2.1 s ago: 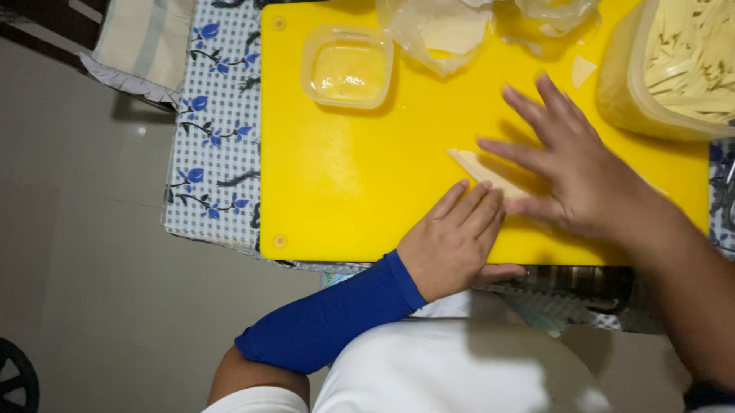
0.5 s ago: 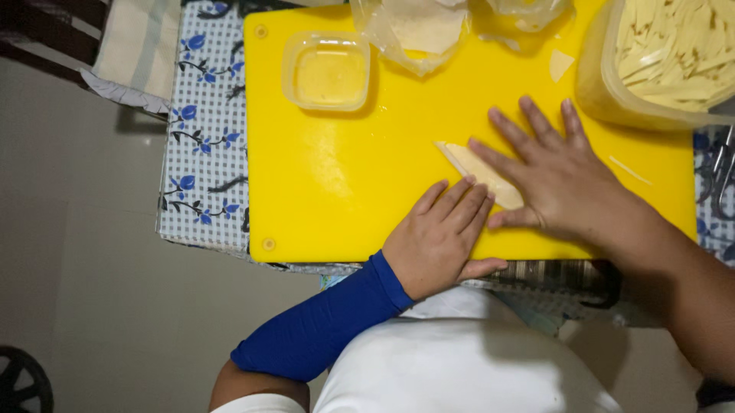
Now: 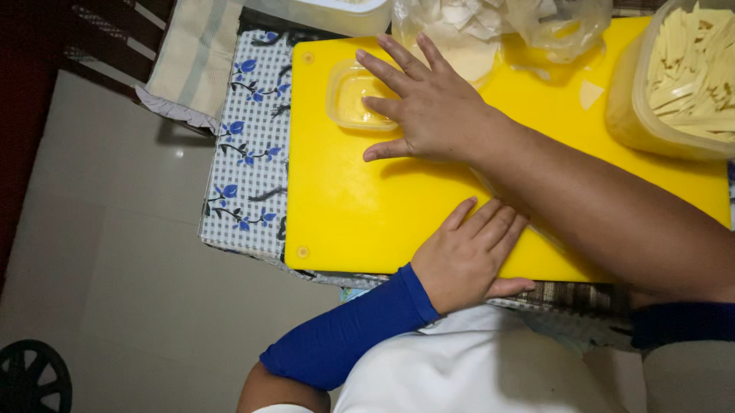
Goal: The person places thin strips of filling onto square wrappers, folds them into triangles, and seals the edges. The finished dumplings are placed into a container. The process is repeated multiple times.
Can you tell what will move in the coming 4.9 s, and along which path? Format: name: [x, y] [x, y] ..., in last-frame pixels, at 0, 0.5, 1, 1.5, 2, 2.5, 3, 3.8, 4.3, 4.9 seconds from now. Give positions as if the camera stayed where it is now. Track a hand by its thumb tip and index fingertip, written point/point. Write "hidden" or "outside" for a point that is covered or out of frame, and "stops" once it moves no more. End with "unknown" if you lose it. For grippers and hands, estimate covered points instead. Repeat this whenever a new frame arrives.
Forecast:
thin pale pastry wrapper (first): [505, 202] [511, 194] [515, 195] [528, 195] [540, 190] [551, 179] [556, 171] [579, 178] [589, 184] [579, 135]
left hand: [532, 285]/[518, 213] [532, 284]/[519, 214] [533, 283]/[524, 212] [546, 286]/[541, 198] [560, 277]/[568, 181] [575, 261]/[591, 158] [601, 240]/[606, 132] [562, 181]/[594, 154] [578, 189]/[581, 173] [532, 146]/[538, 136]
right hand: [369, 162]/[367, 99] [514, 248]/[493, 172] [523, 264]/[516, 175] [590, 281]/[594, 196] [615, 281]/[614, 195] [651, 283]/[633, 196] [643, 251]/[649, 199] [593, 194]/[604, 186] [595, 197]/[602, 173] [615, 199]/[655, 165]

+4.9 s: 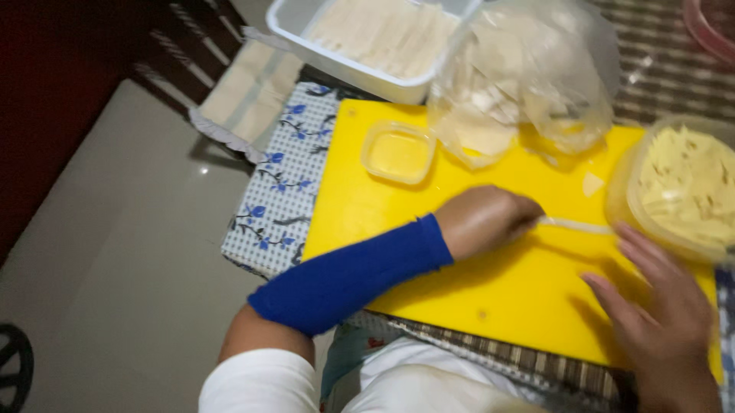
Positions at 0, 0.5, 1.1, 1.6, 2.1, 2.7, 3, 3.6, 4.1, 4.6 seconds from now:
thin pale pastry wrapper (first): [563, 224] outside [370, 9] [376, 5] [379, 1] [378, 1] [378, 3] [372, 13] hidden hidden
left hand: [525, 227]/[531, 220] [368, 15]/[362, 9] [379, 19]/[364, 19] [381, 9]/[372, 8] outside [380, 6]/[387, 9] [380, 2]/[374, 1] [426, 35]/outside outside [511, 83]/[527, 69]
right hand: [591, 282]/[622, 257] [605, 315]/[628, 313] [615, 313]/[619, 306] [623, 310]/[622, 302] [626, 310]/[621, 300] [632, 311]/[622, 300] [634, 309]/[621, 297] [650, 315]/[629, 306] [593, 328]/[614, 314] [607, 321]/[621, 314]

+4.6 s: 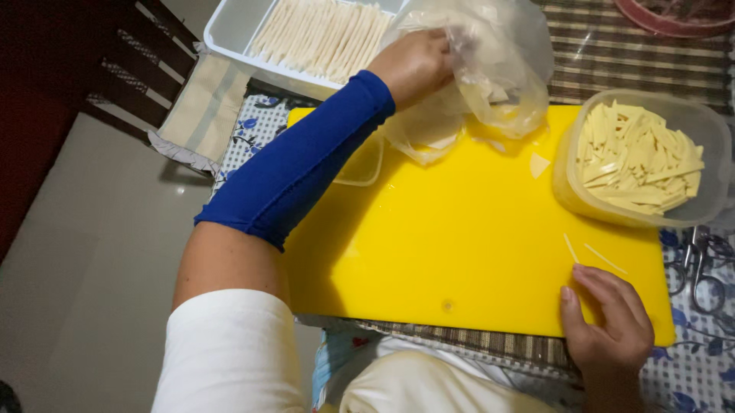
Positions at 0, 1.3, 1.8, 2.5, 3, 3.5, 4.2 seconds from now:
thin pale pastry wrapper (second): [457, 57] [494, 263] [478, 254] [479, 253] [479, 253] [472, 254] [474, 259]
thin cheese strip: [605, 258] [605, 258] [605, 258] [589, 265] [464, 274] hidden hidden
left hand: [454, 69]/[468, 54] [486, 264]/[493, 235] [469, 319]/[477, 261] [438, 267]/[439, 232] [435, 259]/[444, 238] [453, 293]/[459, 275] [455, 294]/[460, 279]
right hand: [570, 288]/[581, 279] [566, 287]/[603, 250] [575, 287]/[589, 274] [608, 286]/[615, 286] [484, 289]/[491, 279] [477, 299]/[479, 277] [483, 292]/[486, 283]

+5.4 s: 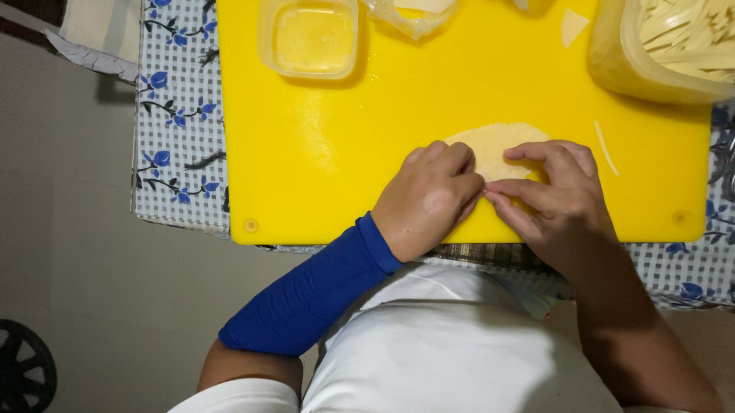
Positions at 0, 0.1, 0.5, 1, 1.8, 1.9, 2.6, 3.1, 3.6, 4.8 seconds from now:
thin pale pastry wrapper (second): [494, 155] [495, 154] [491, 152] [492, 152] [486, 153] [487, 152] [492, 155] [498, 150] [499, 148] [472, 185]
left hand: [476, 198]/[474, 194] [477, 197]/[475, 189] [476, 194]/[475, 187] [477, 193]/[474, 185] [484, 231]/[496, 183] [489, 232]/[494, 184] [510, 248]/[497, 166] [532, 248]/[507, 137] [535, 228]/[514, 115] [474, 249]/[471, 191]
right hand: [494, 201]/[497, 185] [493, 200]/[498, 184] [491, 195]/[496, 184] [492, 195]/[497, 180] [493, 201]/[498, 178] [494, 200]/[498, 178] [542, 194]/[550, 175] [554, 194]/[557, 175] [527, 171]/[530, 150] [539, 175]/[546, 148]

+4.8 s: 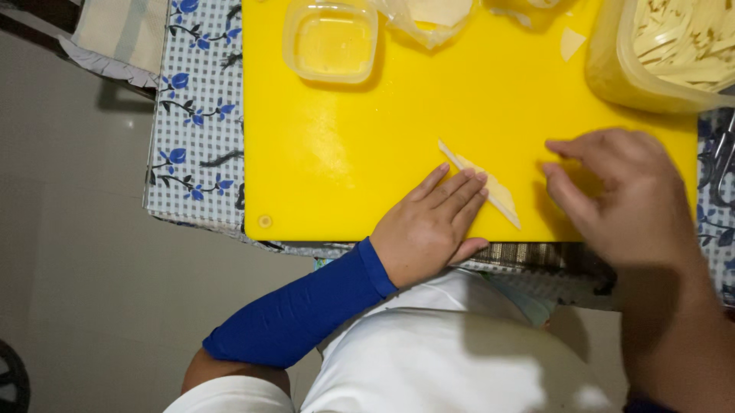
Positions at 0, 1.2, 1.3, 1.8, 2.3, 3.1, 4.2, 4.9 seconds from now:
thin pale pastry wrapper (second): [480, 185] [485, 173] [487, 178] [486, 177] [494, 167] [529, 142] [553, 153] outside
left hand: [482, 246]/[480, 191] [489, 244]/[486, 187] [491, 241]/[486, 183] [497, 241]/[492, 182] [508, 256]/[511, 164] [559, 222]/[591, 120] [529, 156]/[541, 141] outside
right hand: [547, 173]/[553, 148] [491, 226]/[481, 152] [489, 236]/[478, 162] [529, 286]/[523, 212] [578, 234]/[588, 175] [602, 221]/[606, 177] [557, 160]/[588, 126] [596, 192]/[622, 174]

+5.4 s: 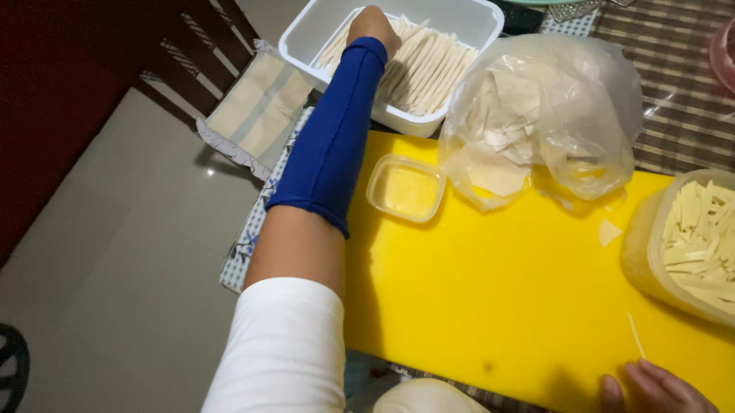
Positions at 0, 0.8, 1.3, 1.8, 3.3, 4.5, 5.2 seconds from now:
larger fan-shaped pastry wrapper: hidden hidden hidden hidden [553, 328] [538, 324] [562, 327]
smaller fan-shaped pastry wrapper: hidden hidden hidden hidden [553, 315] [444, 290] [444, 290]
left hand: [395, 37]/[380, 28] [400, 34]/[391, 26] [408, 26]/[400, 20] [472, 65]/[464, 55] [529, 306]/[542, 312] [411, 267]/[408, 244] [535, 381]/[551, 331]
right hand: [609, 373]/[635, 370] [608, 382]/[630, 373] [600, 371]/[621, 370] [604, 379]/[622, 375] [532, 383]/[568, 312] [607, 338]/[630, 308] [651, 366]/[657, 361]

